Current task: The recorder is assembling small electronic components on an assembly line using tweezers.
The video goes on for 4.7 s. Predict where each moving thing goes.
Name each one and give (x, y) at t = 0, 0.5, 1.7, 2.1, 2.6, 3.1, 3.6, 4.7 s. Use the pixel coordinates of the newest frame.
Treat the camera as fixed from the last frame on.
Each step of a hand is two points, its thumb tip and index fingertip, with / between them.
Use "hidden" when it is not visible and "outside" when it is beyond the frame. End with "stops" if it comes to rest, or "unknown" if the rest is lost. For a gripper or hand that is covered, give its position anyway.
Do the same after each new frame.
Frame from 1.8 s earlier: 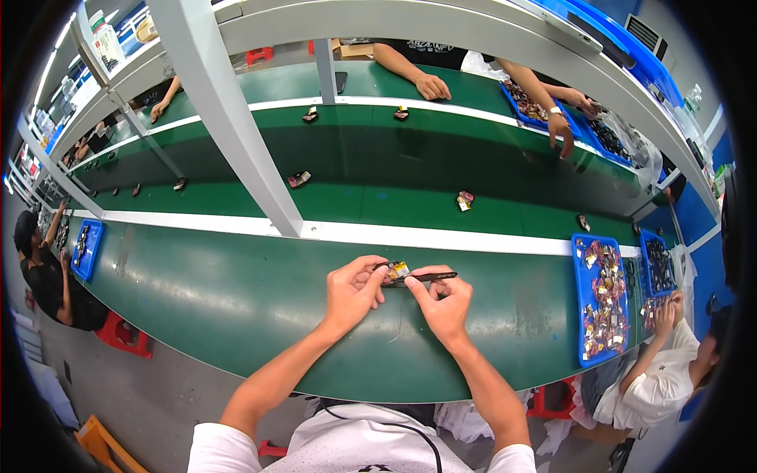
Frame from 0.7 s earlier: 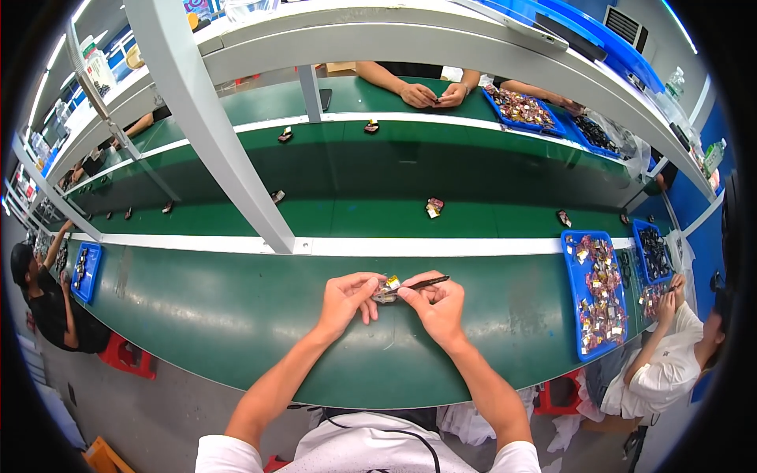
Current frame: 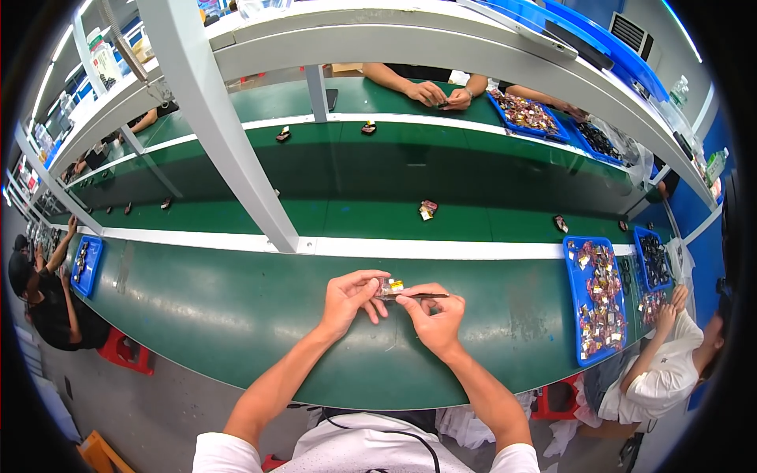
black tweezers: (422, 296) (424, 294) (411, 309) (403, 307) (417, 283) (415, 284) (405, 288) (414, 283)
small black electronic module with battery: (389, 289) (392, 288) (389, 288) (384, 293) (333, 194) (303, 201) stops
small black electronic module with battery: (427, 209) (427, 209) (427, 209) (427, 209) (427, 209) (393, 191) (421, 242) (338, 328)
left hand: (376, 280)/(388, 274) (379, 283)/(389, 274) (381, 289)/(384, 277) (378, 289)/(381, 282) (330, 187)/(323, 182) (377, 207)/(379, 201) (351, 219)/(349, 215) (355, 262)/(356, 254)
right hand: (400, 296)/(405, 290) (404, 295)/(407, 291) (394, 303)/(397, 304) (388, 304)/(391, 304) (405, 281)/(410, 275) (401, 283)/(406, 278) (394, 288)/(399, 282) (398, 283)/(404, 279)

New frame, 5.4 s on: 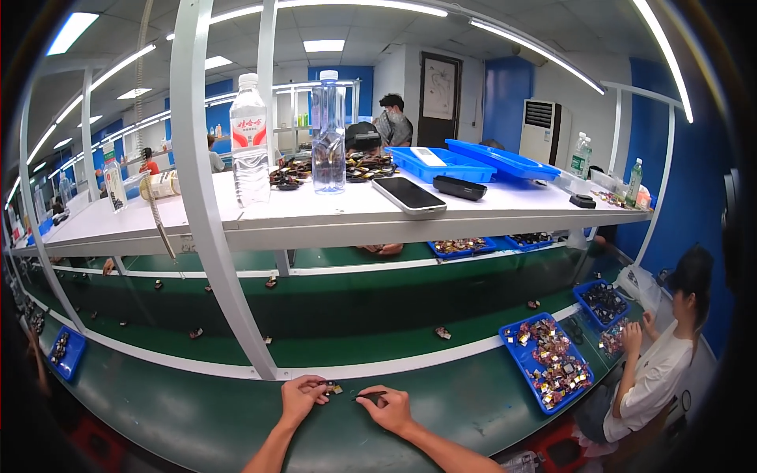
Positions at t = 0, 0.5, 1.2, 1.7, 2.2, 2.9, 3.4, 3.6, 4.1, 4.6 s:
black tweezers: (371, 396) (394, 381) (384, 394) (385, 391) (383, 395) (385, 393) (387, 392) (386, 396) stops
small black electronic module with battery: (332, 388) (340, 374) (347, 385) (348, 385) (349, 385) (353, 385) (354, 390) stops
left hand: (324, 386)/(324, 380) (333, 383)/(333, 379) (347, 395)/(349, 389) (348, 396)/(350, 388) (347, 396)/(348, 389) (350, 398)/(353, 389) stops
right hand: (361, 397)/(365, 394) (379, 383)/(383, 381) (369, 398)/(372, 395) (373, 394)/(375, 390) (370, 397)/(371, 394) (372, 398)/(372, 394) (371, 397)/(372, 392) (369, 400)/(372, 397) stops

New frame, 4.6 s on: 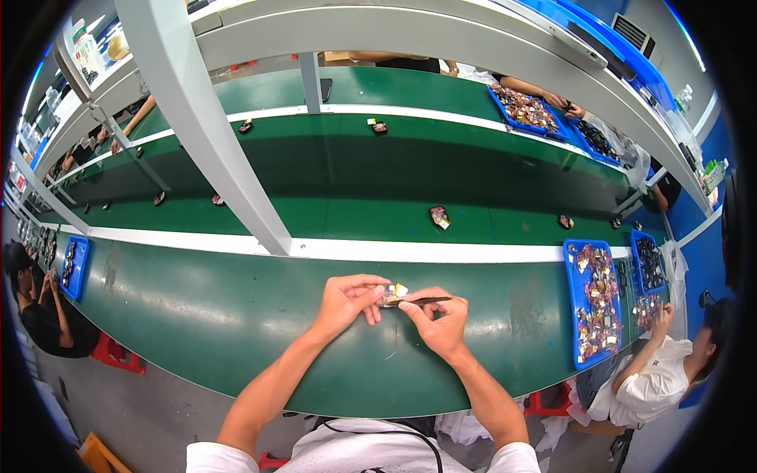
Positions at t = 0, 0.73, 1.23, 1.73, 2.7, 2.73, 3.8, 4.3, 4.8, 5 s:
black tweezers: (423, 300) (417, 309) (415, 310) (411, 309) (416, 296) (421, 294) (413, 287) (429, 287) stops
small black electronic module with battery: (393, 294) (392, 295) (390, 295) (401, 295) (391, 267) (381, 253) (307, 205) stops
small black electronic module with battery: (440, 218) (440, 218) (440, 218) (440, 218) (440, 218) (440, 218) (386, 233) (403, 297) (398, 293) (398, 293)
left hand: (380, 289)/(388, 283) (382, 289)/(388, 282) (382, 290)/(388, 281) (385, 289)/(389, 278) (370, 260)/(369, 250) (362, 247)/(361, 237) (354, 214)/(351, 208) (380, 285)/(381, 279) stops
right hand: (403, 303)/(408, 297) (400, 308)/(404, 303) (400, 307)/(402, 304) (400, 303)/(402, 304) (401, 295)/(406, 294) (404, 292)/(410, 291) stops

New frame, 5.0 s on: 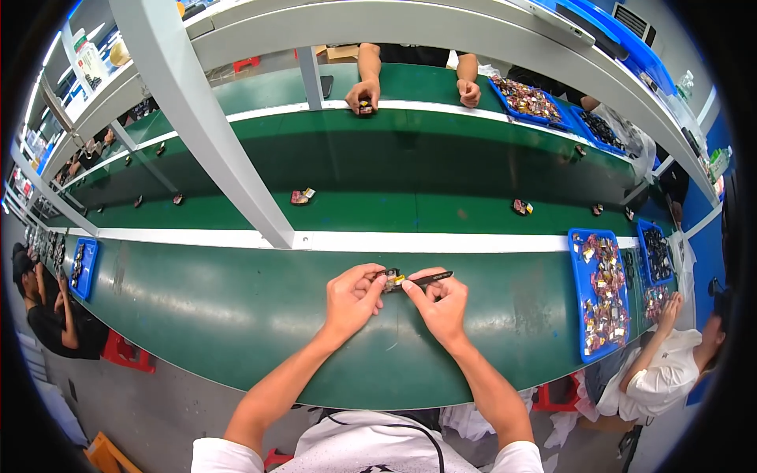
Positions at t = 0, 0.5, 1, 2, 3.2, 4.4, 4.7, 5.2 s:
black tweezers: (428, 279) (430, 277) (432, 278) (430, 284) (423, 287) (417, 302) (421, 298) (422, 292)
small black electronic module with battery: (393, 280) (393, 279) (397, 279) (394, 281) (381, 286) (383, 288) (381, 286) (363, 304)
right hand: (407, 282)/(413, 280) (411, 280)/(414, 275) (413, 283)/(414, 276) (407, 288)/(411, 282) (404, 292)/(408, 284) (402, 299)/(403, 299) (406, 296)/(406, 296) (412, 291)/(411, 289)

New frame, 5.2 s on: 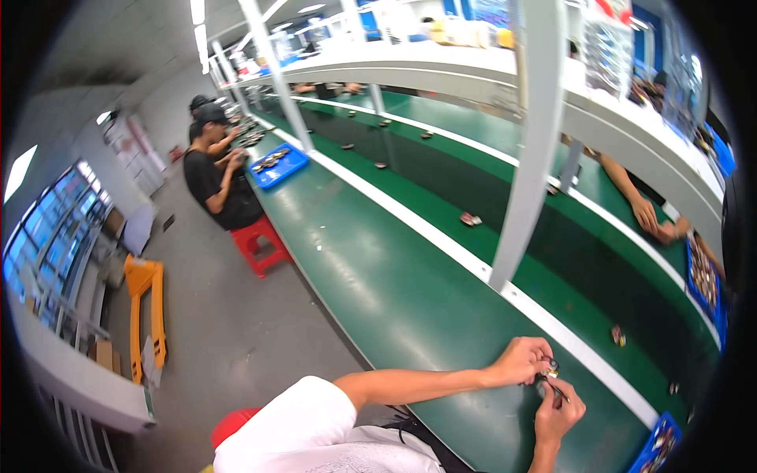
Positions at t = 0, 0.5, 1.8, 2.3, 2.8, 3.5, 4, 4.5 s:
black tweezers: (556, 389) (573, 386) (552, 378) (582, 383) (568, 384) stops
small black electronic module with battery: (550, 368) (575, 297) (565, 270) stops
small black electronic module with battery: (619, 336) (619, 336) (554, 350) (545, 359) (547, 364) stops
left hand: (547, 363)/(547, 360) (564, 286)/(558, 266) (548, 338)/(545, 337) (540, 353)/(539, 351) (539, 359)/(539, 355) (539, 362)/(540, 355) (538, 364)/(542, 356) (541, 358)/(541, 361)
right hand: (550, 383)/(551, 382) (567, 379)/(568, 380) (544, 375)/(546, 381) (573, 374)/(578, 374) (555, 379)/(560, 378) stops

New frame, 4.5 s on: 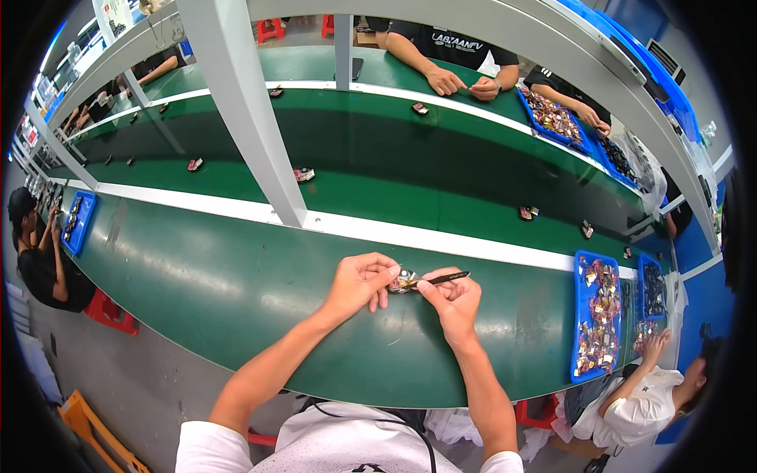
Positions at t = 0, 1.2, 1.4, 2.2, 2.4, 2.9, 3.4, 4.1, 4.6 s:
black tweezers: (444, 278) (441, 289) (440, 288) (431, 294) (431, 294) (425, 298) (427, 297) (436, 285) (422, 290)
small black electronic module with battery: (403, 280) (405, 277) (404, 275) (405, 276) (405, 276) (400, 280) (402, 280) (381, 216) (347, 176)
left hand: (395, 270)/(399, 270) (395, 275)/(399, 266) (395, 272)/(398, 263) (397, 274)/(398, 267) (396, 275)/(398, 267) (393, 275)/(392, 271) (395, 280)/(399, 270) (379, 216)/(379, 210) (447, 188)/(439, 185)
right hand: (422, 283)/(426, 277) (418, 289)/(423, 285) (418, 288)/(423, 283) (413, 290)/(418, 287) (413, 291)/(418, 288) (407, 296)/(410, 293) (412, 294)/(413, 291) (423, 283)/(430, 280) (413, 285)/(418, 283)

